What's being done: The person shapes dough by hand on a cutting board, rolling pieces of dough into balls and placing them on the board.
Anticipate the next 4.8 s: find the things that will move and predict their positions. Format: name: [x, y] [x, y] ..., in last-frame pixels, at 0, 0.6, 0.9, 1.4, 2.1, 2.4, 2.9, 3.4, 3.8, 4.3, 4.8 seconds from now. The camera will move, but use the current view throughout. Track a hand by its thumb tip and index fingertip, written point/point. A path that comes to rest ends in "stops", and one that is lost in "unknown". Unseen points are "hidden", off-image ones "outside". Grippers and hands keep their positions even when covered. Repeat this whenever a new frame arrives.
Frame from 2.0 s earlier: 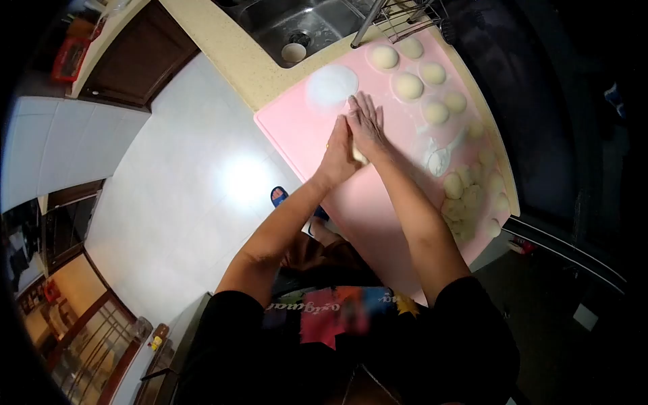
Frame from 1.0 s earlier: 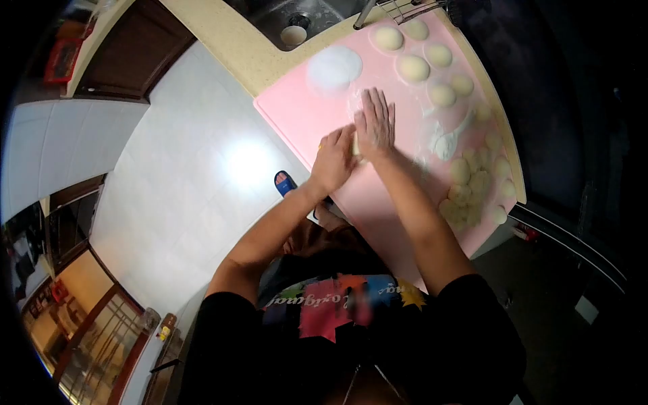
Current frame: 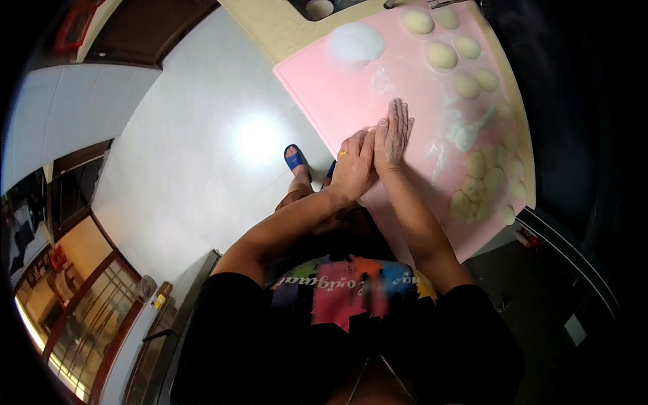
pale dough ball: [374, 147] [374, 145] [385, 109] [381, 126] [383, 112] [383, 111] [384, 111] [385, 111] [373, 115] [369, 140] [380, 147]
left hand: [377, 162]/[373, 126] [378, 160]/[374, 126] [382, 122]/[376, 87] [379, 134]/[374, 90] [392, 127]/[376, 76] [367, 163]/[372, 123] [382, 155]/[379, 115] [383, 127]/[377, 96] [373, 130]/[368, 97] [370, 156]/[368, 121] [379, 162]/[373, 126]
right hand: [380, 118]/[392, 98] [381, 116]/[391, 98] [377, 76]/[386, 55] [385, 85]/[396, 69] [378, 78]/[390, 58] [379, 117]/[391, 96] [384, 105]/[393, 84] [391, 72]/[383, 59] [377, 88]/[386, 69] [376, 109]/[388, 91] [374, 113]/[384, 94]

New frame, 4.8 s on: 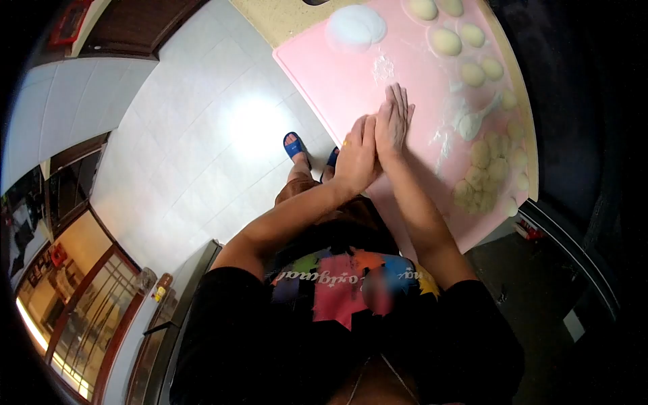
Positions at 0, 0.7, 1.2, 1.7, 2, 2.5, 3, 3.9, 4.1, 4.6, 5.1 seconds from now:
pale dough ball: [383, 138] [398, 148] [411, 156] [385, 94] [378, 111] [379, 118] [378, 118] [379, 130] [380, 111] [382, 114] [388, 122]
left hand: [381, 153]/[375, 116] [382, 166]/[391, 129] [408, 178]/[414, 139] [388, 107]/[382, 82] [379, 122]/[374, 90] [375, 129]/[374, 95] [377, 137]/[375, 100] [381, 150]/[379, 110] [386, 130]/[373, 86] [383, 132]/[378, 85] [388, 137]/[387, 87]
right hand: [376, 102]/[387, 82] [392, 59]/[404, 42] [400, 81]/[408, 61] [424, 65]/[395, 56] [378, 70]/[385, 60] [384, 77]/[392, 65] [386, 84]/[391, 76] [390, 100]/[396, 89] [384, 78]/[392, 64] [388, 81]/[400, 62] [393, 87]/[404, 67]

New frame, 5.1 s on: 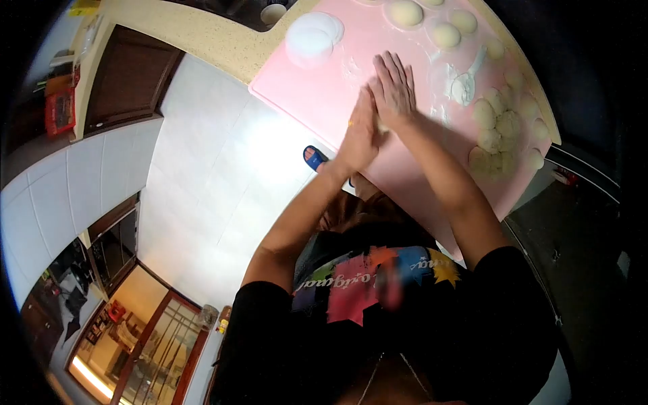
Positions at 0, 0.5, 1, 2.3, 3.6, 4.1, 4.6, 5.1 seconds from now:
pale dough ball: [381, 119] [371, 115] [371, 129] [372, 120] [381, 135] [389, 128] [397, 122] [404, 116]
left hand: [386, 133]/[366, 87] [375, 128]/[362, 94] [376, 141]/[359, 103] [378, 138]/[358, 95] [339, 125]/[313, 95] [314, 103]/[295, 84] [314, 102]/[298, 81] [304, 94]/[298, 79]
right hand: [373, 84]/[377, 60] [367, 88]/[373, 64] [364, 92]/[367, 69] [368, 73]/[350, 65] [386, 99]/[374, 99] [414, 84]/[429, 59] [403, 105]/[414, 77] [395, 118]/[403, 91]

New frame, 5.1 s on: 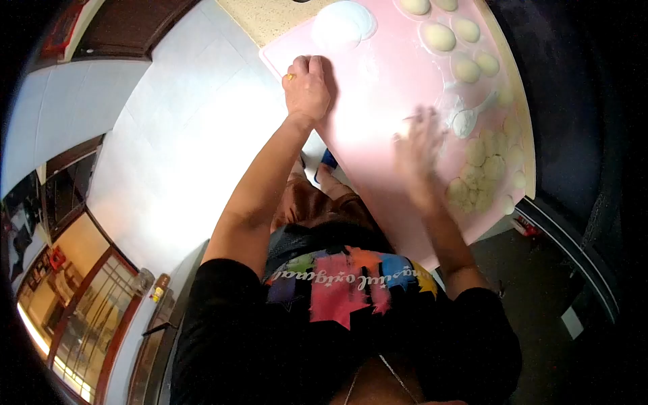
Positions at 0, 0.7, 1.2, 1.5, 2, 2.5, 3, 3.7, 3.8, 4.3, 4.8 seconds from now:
pale dough ball: [407, 130] [406, 123] [405, 118] [404, 115] [387, 107] [379, 111] [373, 100] [370, 102] [367, 101] [377, 101] [361, 108]
left hand: [319, 76]/[318, 59] [323, 80]/[329, 57] [323, 77]/[331, 56] [318, 72]/[326, 53] [314, 70]/[322, 52] [311, 68]/[318, 51] [329, 77]/[312, 63] [364, 76]/[354, 51] [340, 83]/[331, 61] [366, 104]/[365, 79] [314, 90]/[319, 71]
right hand: [397, 129]/[414, 106] [357, 34]/[366, 8] [372, 59]/[376, 33] [391, 136]/[408, 110] [373, 114]/[390, 88] [366, 119]/[369, 93] [374, 98]/[390, 74] unknown

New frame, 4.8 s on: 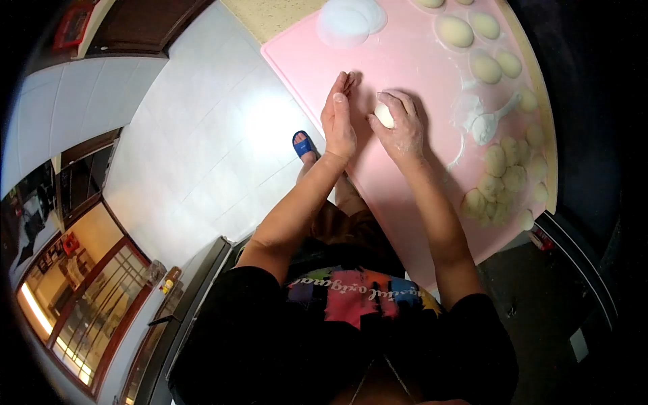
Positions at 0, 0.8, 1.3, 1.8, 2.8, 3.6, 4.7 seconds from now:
pale dough ball: [386, 113] [401, 110] [410, 115] [403, 105] [401, 120] [397, 125] [397, 125]
white plastic spoon: [491, 120] [491, 120] [491, 120] [491, 120] [491, 120] [491, 120] [484, 152]
left hand: [338, 92]/[343, 73] [386, 94]/[375, 67] [401, 121]/[392, 86] [400, 93]/[399, 72] [392, 125]/[382, 93] [369, 88]/[375, 72] [365, 98]/[364, 84]
right hand: [372, 116]/[384, 90] [440, 94]/[429, 71] unknown

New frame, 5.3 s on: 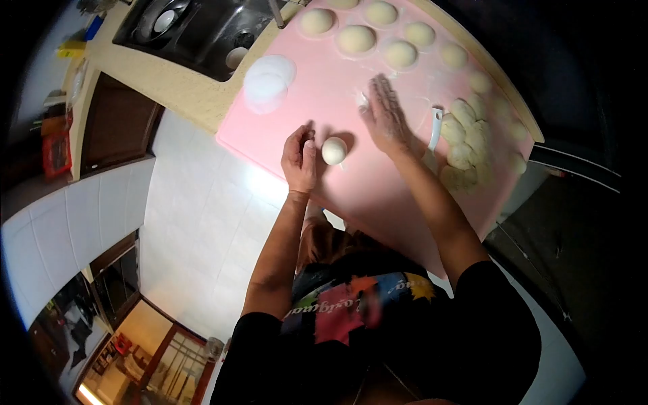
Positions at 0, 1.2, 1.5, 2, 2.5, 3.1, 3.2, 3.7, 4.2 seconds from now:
pale dough ball: [334, 151] [334, 151] [333, 154] [304, 136] [287, 141] [335, 154] [332, 155] [388, 136] [441, 77]
left hand: [309, 140]/[305, 127] [262, 154]/[256, 148] [267, 153]/[256, 153] [274, 148]/[265, 150] [281, 154]/[271, 153] [319, 172]/[311, 164] stops
right hand: [358, 109]/[368, 83] [314, 132]/[303, 109] [349, 166]/[328, 146] [317, 140]/[302, 123] [303, 143]/[282, 131] [345, 165]/[333, 134] [340, 167]/[328, 135] [386, 146]/[383, 126] [436, 84]/[443, 65]

